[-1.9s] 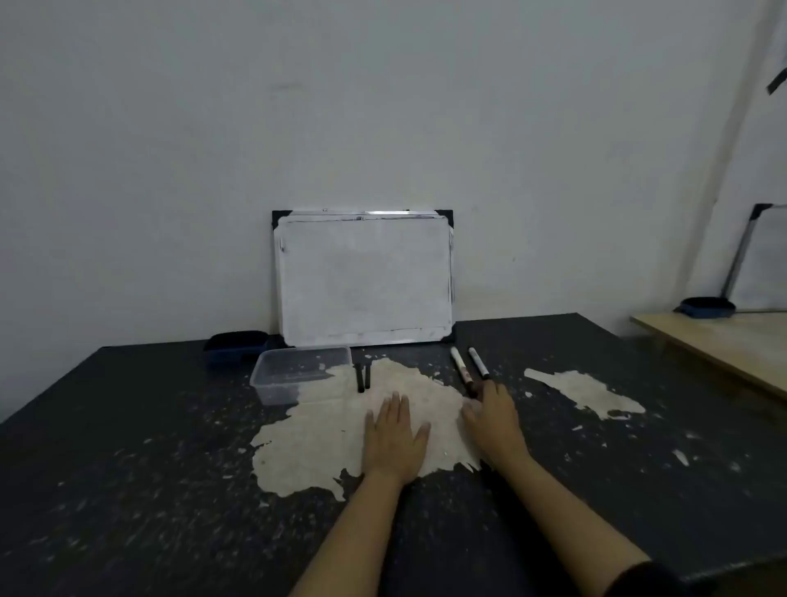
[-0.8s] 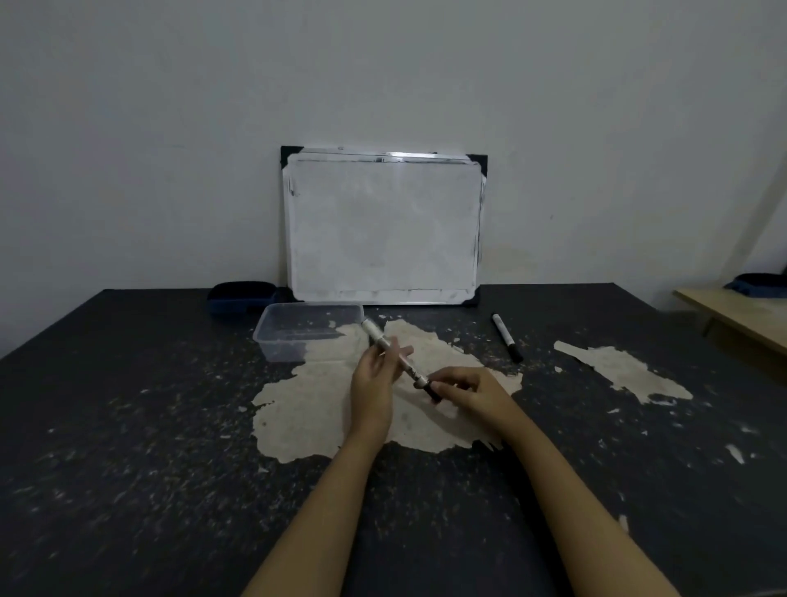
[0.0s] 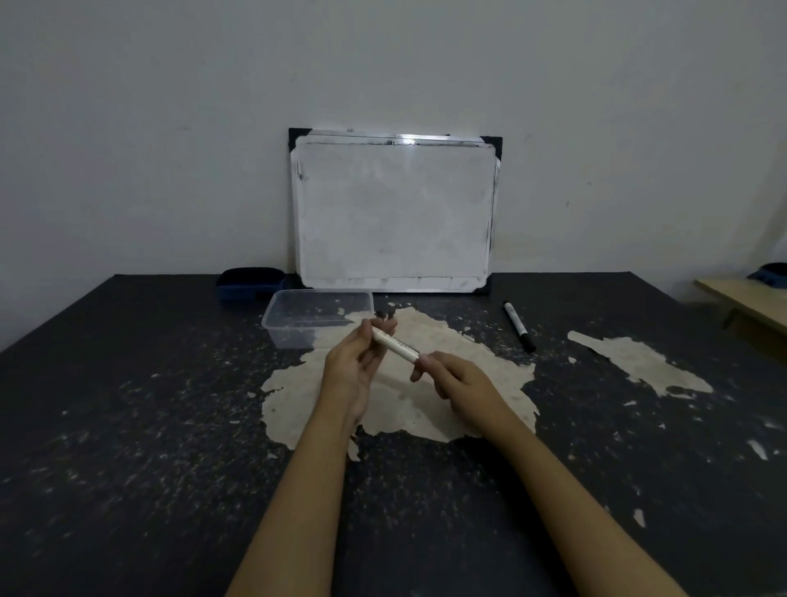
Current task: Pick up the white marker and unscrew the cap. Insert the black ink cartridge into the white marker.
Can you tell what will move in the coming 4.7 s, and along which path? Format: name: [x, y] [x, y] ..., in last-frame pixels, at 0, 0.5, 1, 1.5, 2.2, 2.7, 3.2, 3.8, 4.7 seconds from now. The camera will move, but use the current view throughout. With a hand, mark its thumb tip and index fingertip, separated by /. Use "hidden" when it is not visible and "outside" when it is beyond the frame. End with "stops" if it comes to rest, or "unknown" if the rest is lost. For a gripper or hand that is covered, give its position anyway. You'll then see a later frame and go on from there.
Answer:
off-white marker with worn label: [407, 353] [408, 354] [454, 339] [461, 334] [426, 315] [460, 295] [445, 310] [438, 307] [446, 303]
small white marker end cap: [371, 330] [358, 334] [403, 371] stops
black ink cartridge: hidden hidden hidden hidden hidden [420, 351] [378, 312] [329, 297] [346, 322]
left hand: [368, 320]/[385, 320] [352, 320]/[362, 322] [415, 373]/[400, 346] [379, 329]/[396, 337] [404, 345]/[434, 354] [420, 349]/[439, 356] [384, 325]/[396, 323] [337, 313]/[316, 313] [369, 287]/[360, 292]
right hand: [424, 353]/[412, 377] [417, 363]/[423, 354] [464, 345]/[461, 335] [484, 327]/[475, 327] [423, 286]/[434, 296] [471, 262]/[479, 266] [456, 318]/[446, 318] [437, 319]/[434, 322] [448, 314]/[436, 324]

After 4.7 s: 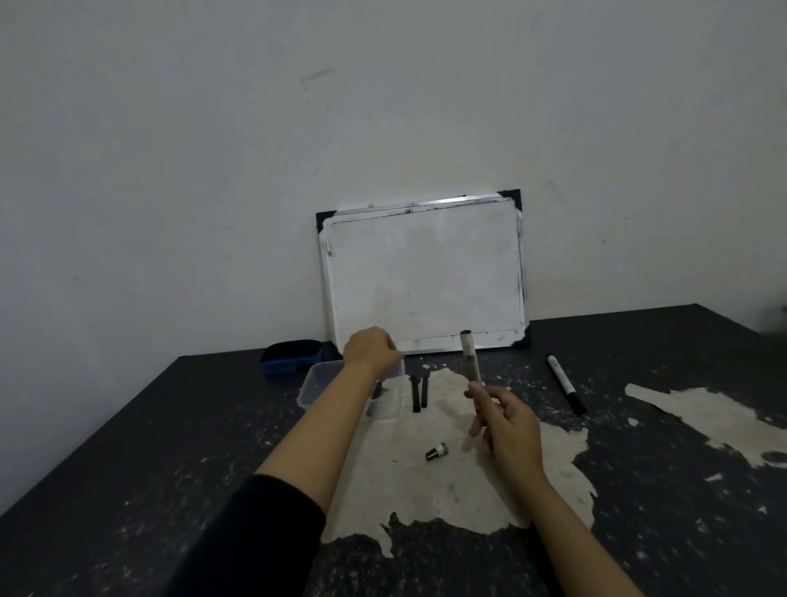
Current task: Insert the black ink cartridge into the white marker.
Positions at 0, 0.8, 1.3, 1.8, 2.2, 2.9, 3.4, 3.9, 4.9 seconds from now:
off-white marker with worn label: [473, 372] [480, 371] [481, 369] [467, 381] [464, 382] [471, 381] [472, 377] [457, 387] [449, 388]
small white marker end cap: [437, 452] [437, 452] [437, 452] [437, 452] [437, 452] [437, 452] [438, 446] [409, 359] [425, 356]
black ink cartridge: [424, 391] [424, 391] [433, 356] [433, 311] [440, 316] [462, 342] hidden hidden hidden
left hand: [399, 354]/[391, 359] [419, 370]/[393, 353] [434, 331]/[412, 338] [420, 284]/[416, 295] [432, 292]/[428, 300] [459, 334]/[463, 330] [460, 453]/[445, 442] [403, 352]/[403, 344] [423, 350]/[429, 346]
right hand: [477, 384]/[467, 394] [482, 381]/[467, 397] [481, 380]/[467, 399] [470, 391]/[463, 400] [468, 392]/[461, 402] [474, 389]/[463, 402] [477, 389]/[466, 403] [462, 396]/[451, 393] [454, 398]/[451, 387]

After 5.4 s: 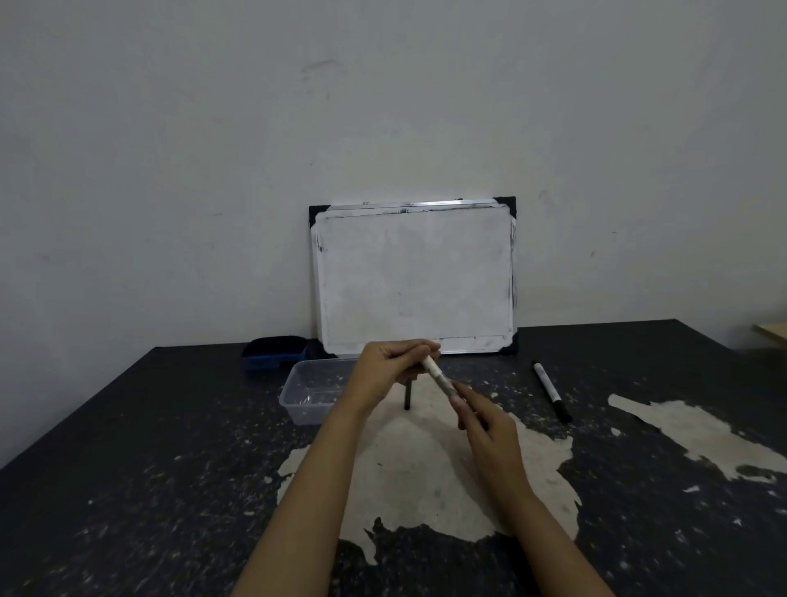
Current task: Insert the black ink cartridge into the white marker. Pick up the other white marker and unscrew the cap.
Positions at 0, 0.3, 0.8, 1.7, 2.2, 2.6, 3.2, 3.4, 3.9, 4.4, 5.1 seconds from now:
off-white marker with worn label: [448, 388] [444, 392] [446, 386] [480, 373] [518, 391] [520, 392] [499, 384] stops
white marker with black cap: [552, 393] [552, 393] [552, 393] [552, 393] [555, 390] [554, 391] [548, 359] [488, 355] [427, 419] [427, 427] [422, 433]
small white marker end cap: [425, 358] [426, 361] [427, 354] [457, 336] [496, 354] [503, 361] [493, 361] stops
small black marker end cap: [536, 363] [536, 363] [536, 363] [536, 363] [539, 361] [539, 360] [532, 322] [459, 319] [455, 409] [457, 416] [453, 423]
left hand: [427, 349]/[436, 346] [427, 352]/[435, 350] [433, 344]/[452, 343] [467, 360]/[474, 357] [511, 366]/[507, 375] [524, 363]/[510, 376] [499, 347]/[496, 364] [483, 335]/[492, 353] [426, 414]/[432, 408] [420, 424]/[427, 420] [418, 423]/[424, 437]
right hand: [455, 399]/[451, 377] [454, 399]/[436, 388] [454, 396]/[439, 384] [487, 383]/[487, 385] [561, 406]/[559, 393] [562, 409]/[558, 392] [561, 386]/[562, 373] [510, 382]/[506, 368] [457, 399]/[452, 404] [452, 405]/[461, 435] [450, 408]/[455, 445]

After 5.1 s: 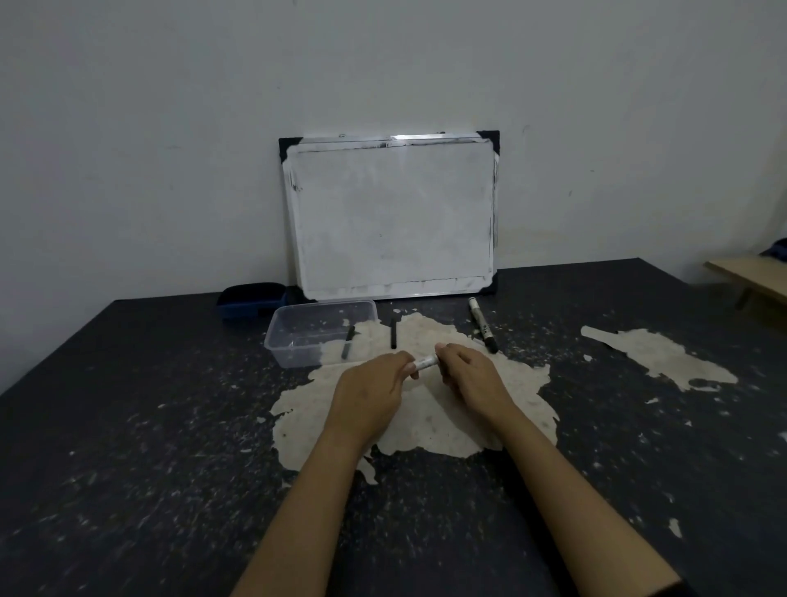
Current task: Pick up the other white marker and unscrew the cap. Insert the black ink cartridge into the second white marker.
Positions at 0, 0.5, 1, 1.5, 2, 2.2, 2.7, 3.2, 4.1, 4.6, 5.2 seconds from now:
white marker with black cap: [413, 367] [413, 368] [383, 395] [377, 373] [394, 347] [419, 338] [446, 342] [458, 327] [430, 330] [431, 324] [408, 331]
small black marker end cap: [441, 357] [444, 355] [430, 352] [436, 368] [433, 373] stops
black ink cartridge: hidden hidden hidden hidden hidden hidden hidden [399, 363] [331, 313] [345, 330] hidden
left hand: [409, 358]/[415, 371] [414, 356]/[424, 374] [397, 375]/[404, 388] [379, 345]/[397, 351] [385, 345]/[390, 347] [388, 342]/[404, 350] [409, 376]/[425, 380] [387, 369]/[403, 374] [330, 330]/[318, 333] [335, 337]/[313, 339] [402, 309]/[411, 316]
right hand: [438, 343]/[444, 377] [441, 332]/[446, 372] [432, 337]/[439, 367] [430, 370]/[437, 363] [408, 360]/[413, 337] [432, 336]/[430, 327] [460, 323]/[486, 290] [483, 318]/[478, 303] [425, 343]/[426, 333] [425, 338]/[427, 327] [410, 344]/[407, 359]

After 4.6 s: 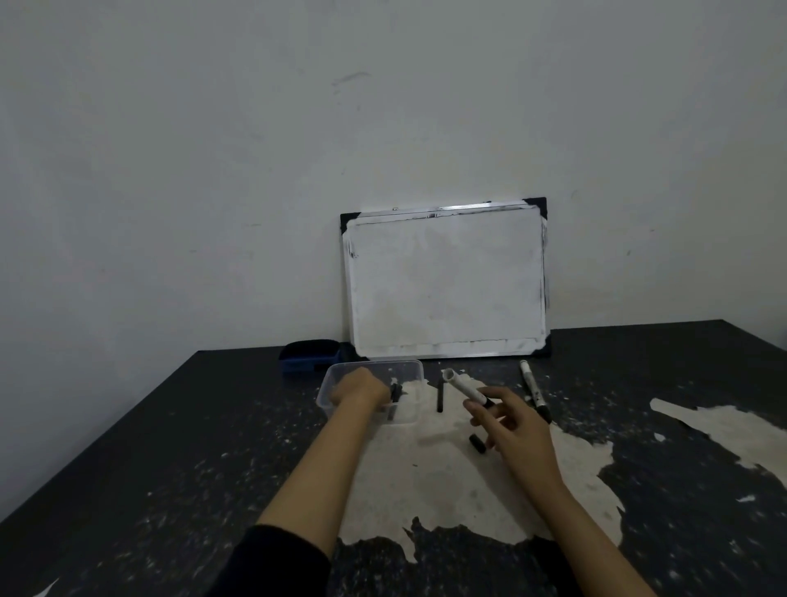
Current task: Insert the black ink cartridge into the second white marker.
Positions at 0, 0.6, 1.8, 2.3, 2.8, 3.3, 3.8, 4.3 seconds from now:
white marker with black cap: [473, 393] [451, 400] [400, 395] [427, 413] [428, 415] [427, 413] [425, 418] [431, 426]
small black marker end cap: [478, 443] [478, 443] [478, 443] [478, 443] [478, 443] [478, 443] [477, 439] [462, 404]
black ink cartridge: [440, 396] [440, 396] [451, 359] [479, 380] [474, 380] [453, 390] hidden hidden
left hand: [383, 397]/[361, 396] [445, 376]/[455, 382] [408, 386]/[418, 388] [434, 404]/[444, 406] [433, 408]/[442, 406] [431, 406]/[441, 403] [428, 409]/[439, 415] [435, 417]/[446, 423]
right hand: [469, 406]/[471, 394] [453, 412]/[450, 427] [463, 372]/[463, 368] [474, 381]/[466, 388] [469, 387]/[486, 364] [465, 383]/[453, 365] [470, 446]/[474, 434] [471, 406]/[460, 398]

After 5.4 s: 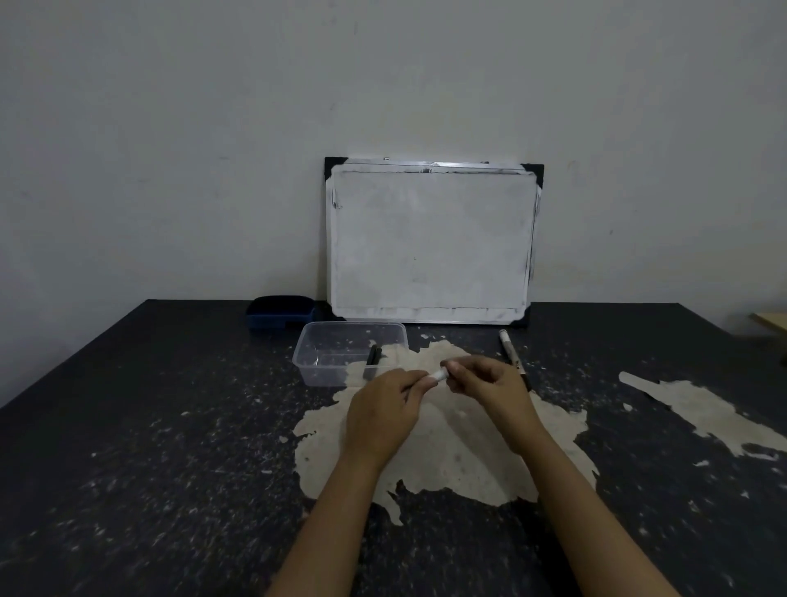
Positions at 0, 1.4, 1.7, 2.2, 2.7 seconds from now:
white marker with black cap: [418, 385] [527, 328] [553, 352] [532, 364] [533, 366]
small black marker end cap: [448, 368] [520, 286] [547, 314] [519, 332] [519, 332]
left hand: [431, 374]/[435, 375] [531, 319]/[531, 325] [510, 335]/[510, 334] [504, 351]/[500, 340] [491, 370]/[483, 348]
right hand: [453, 365]/[446, 361] [528, 354]/[525, 356] [550, 359]/[549, 369] [534, 363]/[542, 368] [562, 355]/[553, 380]

